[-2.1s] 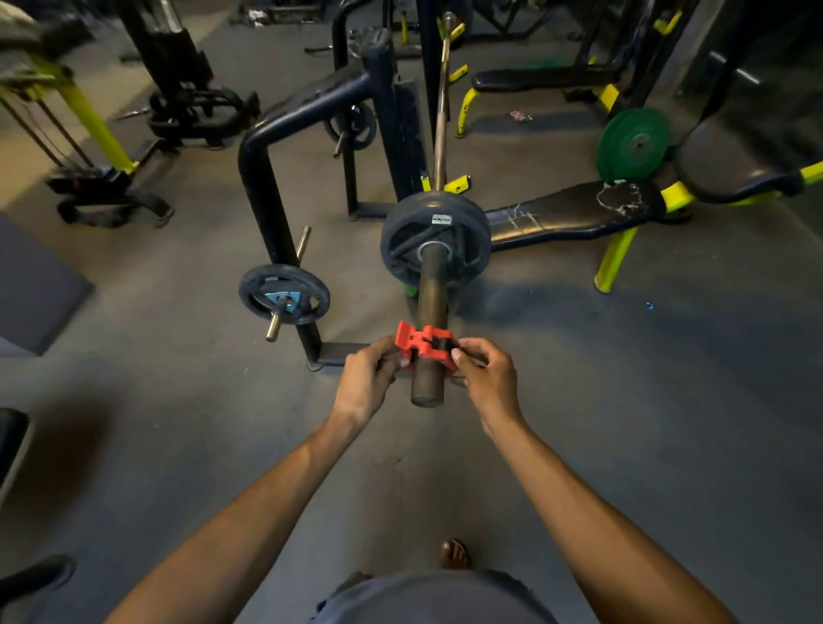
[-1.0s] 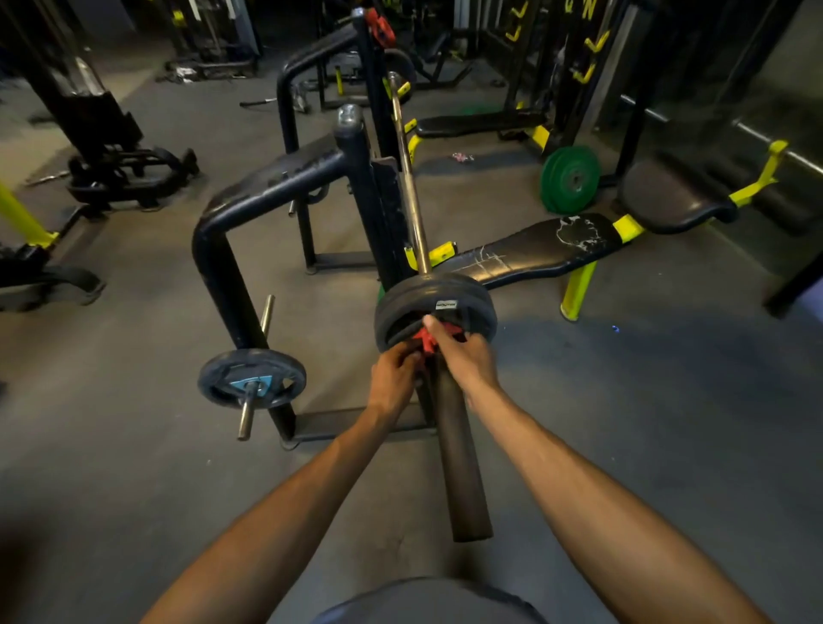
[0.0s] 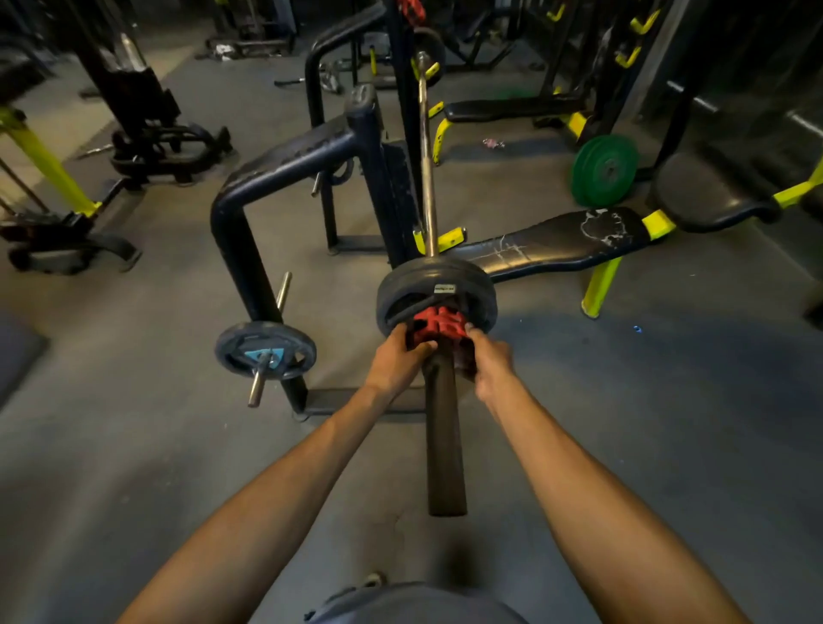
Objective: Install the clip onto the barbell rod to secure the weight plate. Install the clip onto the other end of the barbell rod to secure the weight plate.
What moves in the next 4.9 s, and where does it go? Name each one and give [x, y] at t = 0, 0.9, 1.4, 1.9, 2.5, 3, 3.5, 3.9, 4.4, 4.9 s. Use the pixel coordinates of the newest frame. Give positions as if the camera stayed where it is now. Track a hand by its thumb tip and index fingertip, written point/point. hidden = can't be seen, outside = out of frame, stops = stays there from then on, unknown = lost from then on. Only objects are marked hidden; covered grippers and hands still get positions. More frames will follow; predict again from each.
red barbell clip: [440, 323] [364, 328] hidden hidden hidden hidden hidden hidden hidden hidden
left hand: [436, 345]/[423, 333] [113, 431]/[118, 420] [69, 334]/[73, 332] [71, 211]/[75, 211] [144, 106]/[150, 102] [217, 62]/[223, 61] [283, 42]/[292, 43] [342, 27]/[351, 27] [388, 10]/[396, 10] [405, 2]/[412, 2]
right hand: [465, 325]/[457, 337] [154, 412]/[166, 404] [104, 323]/[116, 323] [100, 209]/[109, 211] [155, 104]/[164, 102] [228, 64]/[237, 64] [286, 41]/[295, 42] [342, 21]/[349, 23] [378, 0]/[387, 7] outside

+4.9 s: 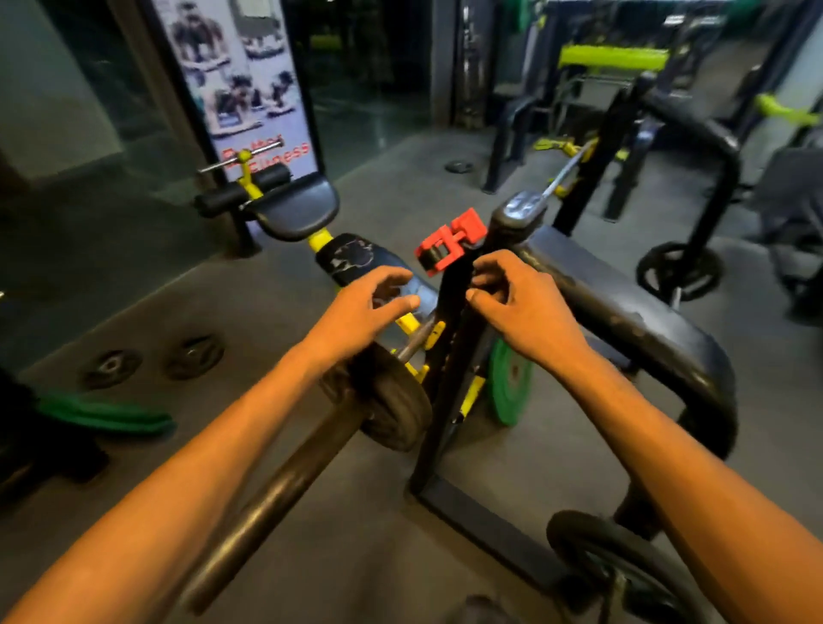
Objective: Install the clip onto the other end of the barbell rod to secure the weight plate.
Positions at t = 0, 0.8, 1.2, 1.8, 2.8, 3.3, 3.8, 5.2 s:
red barbell clip: [451, 241] [444, 239] [386, 265] [232, 435] [168, 613] [220, 553] [290, 472] [340, 402]
left hand: [414, 306]/[411, 282] [430, 226]/[436, 243] [380, 259]/[369, 265] [196, 430]/[220, 422] outside/[163, 566] [177, 565]/[206, 524] [258, 476]/[279, 452] [325, 387]/[332, 400]
right hand: [468, 293]/[473, 268] [437, 256]/[454, 238] [370, 261]/[396, 239] [229, 435]/[255, 393] outside/[182, 578] [214, 600]/[250, 535] [279, 511]/[289, 498] [344, 406]/[333, 410]

